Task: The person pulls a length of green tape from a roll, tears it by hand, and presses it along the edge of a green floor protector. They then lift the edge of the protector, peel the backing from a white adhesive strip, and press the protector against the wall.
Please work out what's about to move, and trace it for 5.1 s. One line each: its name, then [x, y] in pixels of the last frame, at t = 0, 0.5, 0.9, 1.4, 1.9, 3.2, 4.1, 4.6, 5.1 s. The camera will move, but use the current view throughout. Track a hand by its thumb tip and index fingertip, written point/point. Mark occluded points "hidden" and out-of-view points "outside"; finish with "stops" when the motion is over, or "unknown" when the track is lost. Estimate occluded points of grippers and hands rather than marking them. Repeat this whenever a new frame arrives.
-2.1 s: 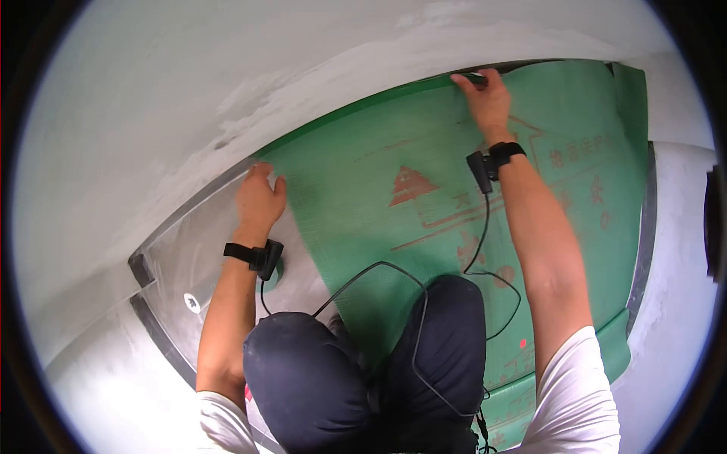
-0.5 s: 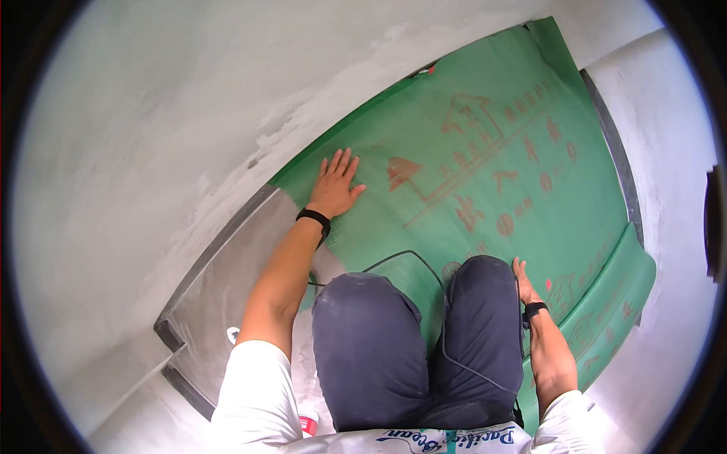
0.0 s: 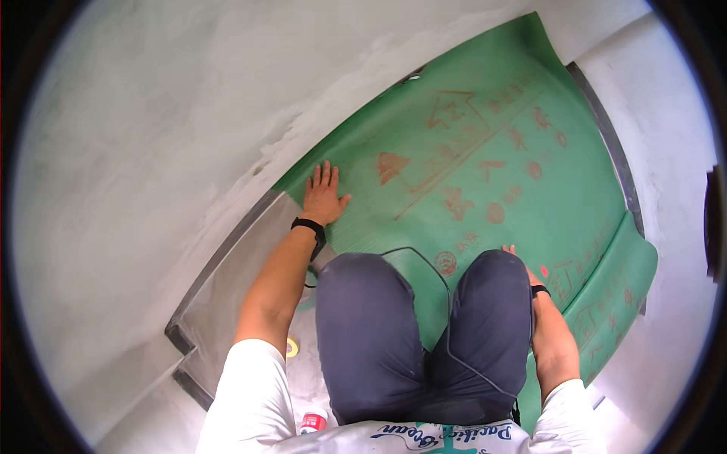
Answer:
left hand: [349, 193]/[335, 165] [334, 201]/[315, 175] [318, 192]/[298, 177] [328, 205]/[306, 182] [273, 219]/[270, 212] [347, 236]/[325, 196] unknown
right hand: [499, 268]/[506, 248] [519, 271]/[519, 264] [521, 273]/[516, 272] [520, 285]/[515, 284] [523, 279]/[519, 275] [381, 125]/[390, 109] [362, 112]/[384, 96] [368, 114]/[388, 92] [358, 118]/[381, 98]

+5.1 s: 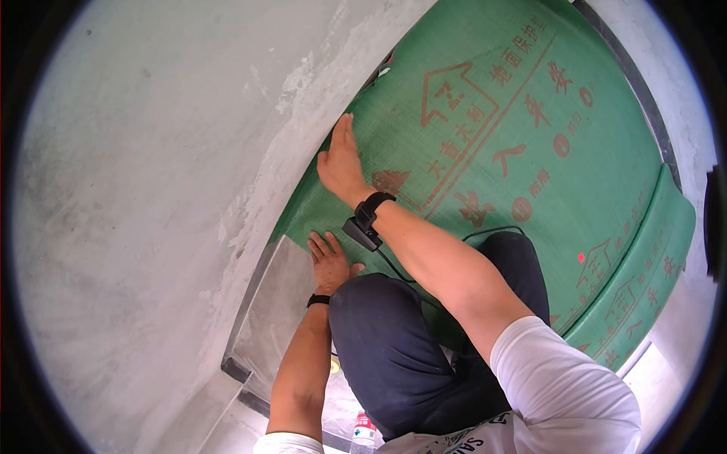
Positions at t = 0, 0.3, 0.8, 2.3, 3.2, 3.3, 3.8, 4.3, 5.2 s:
green floor protector sheet: [494, 176] [494, 176] [494, 176] [494, 176] [494, 176] [494, 176] [508, 139] [506, 146] [498, 159]
right hand: [326, 151]/[347, 115] [326, 152]/[347, 114] [337, 140]/[356, 105] [371, 92]/[384, 67] [413, 49]/[429, 32] [426, 46]/[444, 26] [422, 35]/[438, 18] [443, 13]/outside [360, 111]/[375, 83]

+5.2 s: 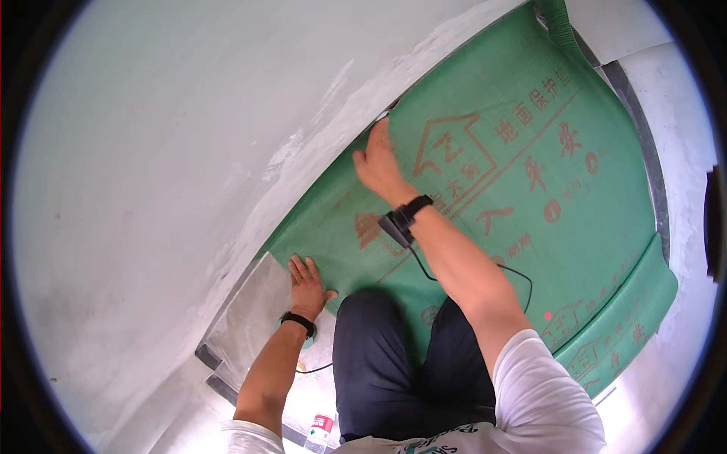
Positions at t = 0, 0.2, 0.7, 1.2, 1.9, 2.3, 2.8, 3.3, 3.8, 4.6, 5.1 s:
green tape roll: [295, 329] [295, 329] [295, 329] [295, 329] [295, 329] [295, 329] [295, 329] [295, 329] [295, 325] [299, 422] [288, 419]
left hand: [334, 294]/[306, 259] [334, 294]/[305, 259] [334, 293]/[305, 259] [333, 294]/[305, 259] [284, 252]/[282, 247] [269, 252]/[271, 243] [250, 269]/[256, 260] [289, 356]/[290, 352] [312, 339]/[300, 334] outside/[305, 449] [300, 451]/[283, 439]
right hand: [358, 151]/[380, 123] [362, 155]/[381, 129] [352, 151]/[375, 123] [382, 146]/[384, 130] [542, 324]/[539, 305] [592, 373]/[592, 359] [588, 400]/[587, 391] [575, 387]/[578, 387] [565, 416]/[559, 424] outside/[302, 444] [291, 439]/[293, 433]

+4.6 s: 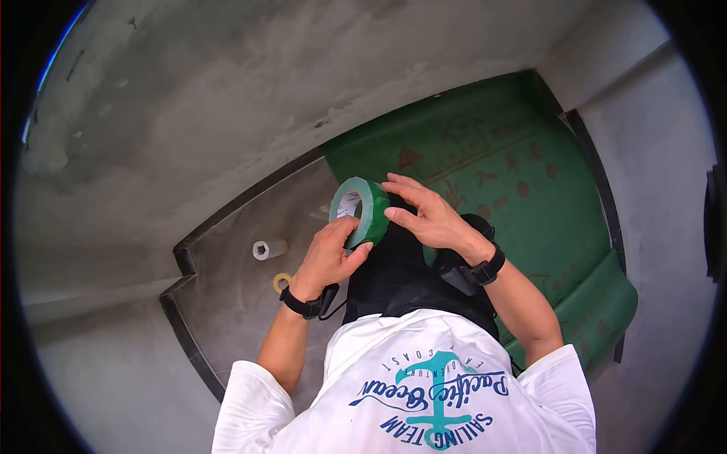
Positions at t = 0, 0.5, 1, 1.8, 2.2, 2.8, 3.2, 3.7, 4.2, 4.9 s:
green tape roll: [358, 213] [330, 232] [315, 242] [321, 222] [324, 220] [330, 200] [336, 207] [317, 225] [318, 238] [327, 226]
short piece of green tape: hidden hidden hidden hidden hidden [356, 187] [357, 191] [381, 182] [404, 173] [335, 177]
left hand: [367, 246]/[363, 229] [339, 258]/[330, 232] [321, 231]/[323, 225] [326, 209]/[328, 211] [325, 203]/[329, 207] [339, 198]/[338, 198] [349, 207]/[345, 201] [344, 208]/[345, 204] [343, 243]/[326, 220] [340, 180]/[339, 183]
right hand: [391, 212]/[387, 185] [350, 217]/[353, 214] [341, 204]/[344, 200] [337, 209]/[339, 205] [340, 205]/[336, 203] [350, 191]/[352, 191] [354, 198]/[357, 191] [395, 171]/[397, 168] [413, 165]/[404, 163] [383, 183]/[383, 165]

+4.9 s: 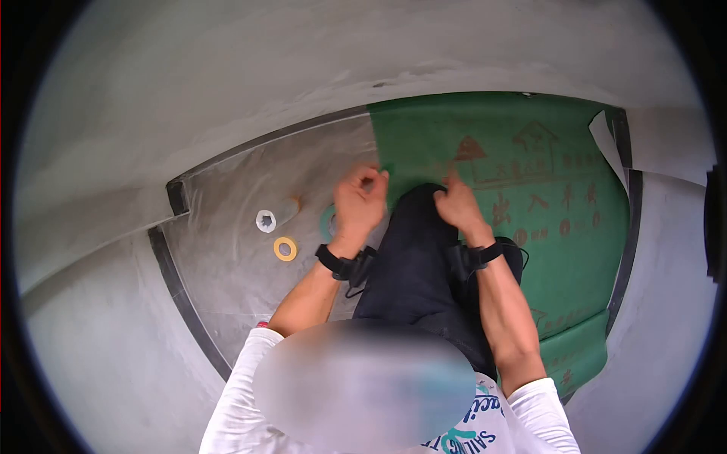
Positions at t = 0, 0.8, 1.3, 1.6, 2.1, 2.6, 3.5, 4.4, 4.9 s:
green tape roll: [335, 220] [335, 220] [335, 220] [335, 220] [335, 220] [335, 220] [335, 220] [344, 224] [376, 273]
short piece of green tape: [384, 171] [367, 120] stops
left hand: [390, 178]/[387, 180] [371, 119]/[362, 125] [361, 118]/[355, 124] [367, 119]/[360, 125] [370, 113]/[371, 125] [369, 128]/[358, 132] [376, 137]/[366, 116] [361, 241]/[350, 226] [368, 283]/[360, 267]
right hand: [439, 192]/[445, 165] [497, 237]/[497, 214] [491, 235]/[488, 214] [491, 234]/[487, 215] [498, 234]/[494, 218] [499, 237]/[495, 223] [492, 234]/[488, 221] [497, 250]/[497, 233] [420, 284]/[423, 245]

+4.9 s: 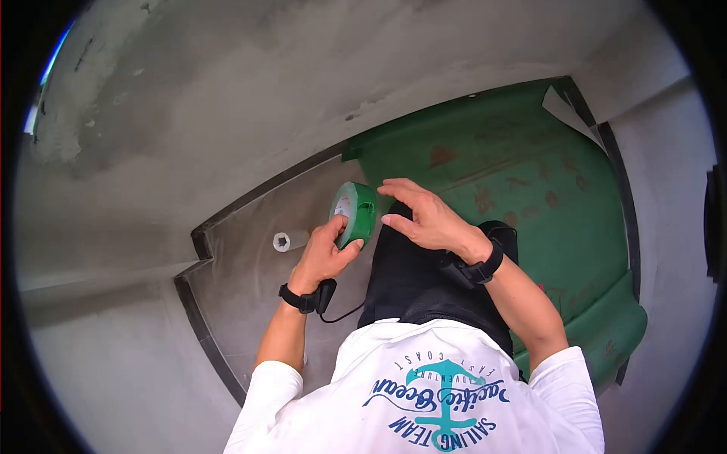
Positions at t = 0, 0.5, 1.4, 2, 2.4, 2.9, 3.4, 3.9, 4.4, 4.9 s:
green tape roll: [354, 215] [403, 222] [451, 237] [443, 247] [418, 246] [395, 251] [409, 231] [388, 169] [424, 130] [422, 124]
left hand: [359, 243]/[351, 232] [400, 240]/[404, 219] [450, 250]/[455, 201] [436, 259]/[452, 212] [423, 269]/[441, 219] [412, 266]/[420, 237] [412, 249]/[422, 224] [403, 176]/[395, 167] [431, 132]/[421, 130] [427, 126]/[417, 128]
right hand: [390, 219]/[386, 193] [434, 200]/[432, 197] [499, 198]/[496, 201] [531, 204]/[528, 207] [560, 204]/[556, 206] [570, 210]/[565, 210] [587, 217]/[584, 217] [571, 164]/[570, 164] [538, 108]/[541, 111] [523, 98]/[523, 100]

